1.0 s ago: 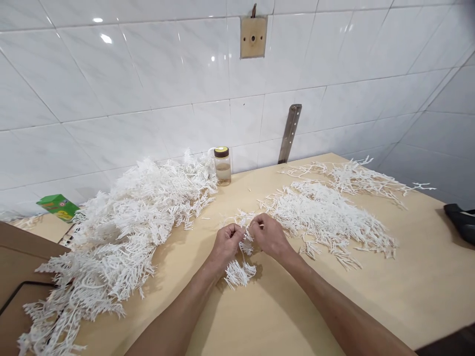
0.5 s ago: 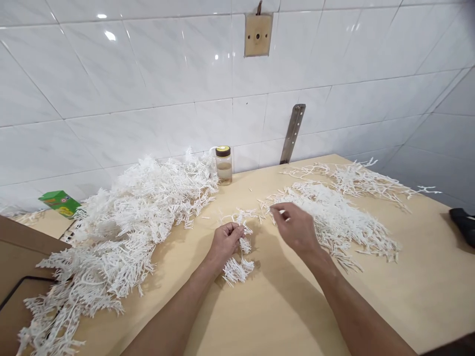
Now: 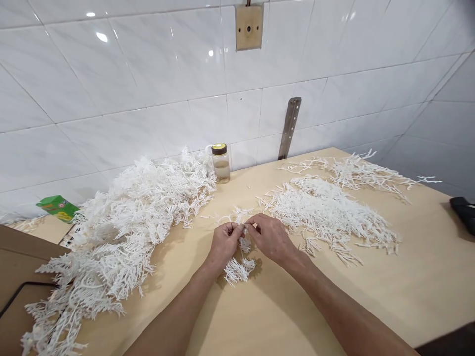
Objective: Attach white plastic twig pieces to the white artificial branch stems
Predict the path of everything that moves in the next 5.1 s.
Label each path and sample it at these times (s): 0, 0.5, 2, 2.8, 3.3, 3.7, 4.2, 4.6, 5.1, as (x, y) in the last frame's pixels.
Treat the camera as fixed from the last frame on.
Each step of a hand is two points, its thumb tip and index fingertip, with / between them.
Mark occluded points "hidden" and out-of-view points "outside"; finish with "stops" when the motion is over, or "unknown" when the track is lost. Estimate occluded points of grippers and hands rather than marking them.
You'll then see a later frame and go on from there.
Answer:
white artificial branch sprig: (240, 258) (240, 258) (240, 255) (235, 251) (233, 251) (235, 251) (228, 250) (229, 247) (228, 257)
left hand: (245, 225)/(242, 235) (243, 227)/(239, 236) (240, 229)/(237, 237) (236, 224)/(232, 232) (237, 220)/(234, 231) (238, 221)/(235, 231) (232, 219)/(229, 228) (232, 218)/(235, 224) (241, 227)/(242, 239)
right hand: (250, 225)/(246, 228) (247, 227)/(246, 231) (245, 231)/(246, 237) (258, 220)/(257, 225) (263, 212)/(262, 209) (241, 228)/(240, 230) (236, 239)/(235, 247) (286, 204)/(286, 204) (251, 218)/(246, 215)

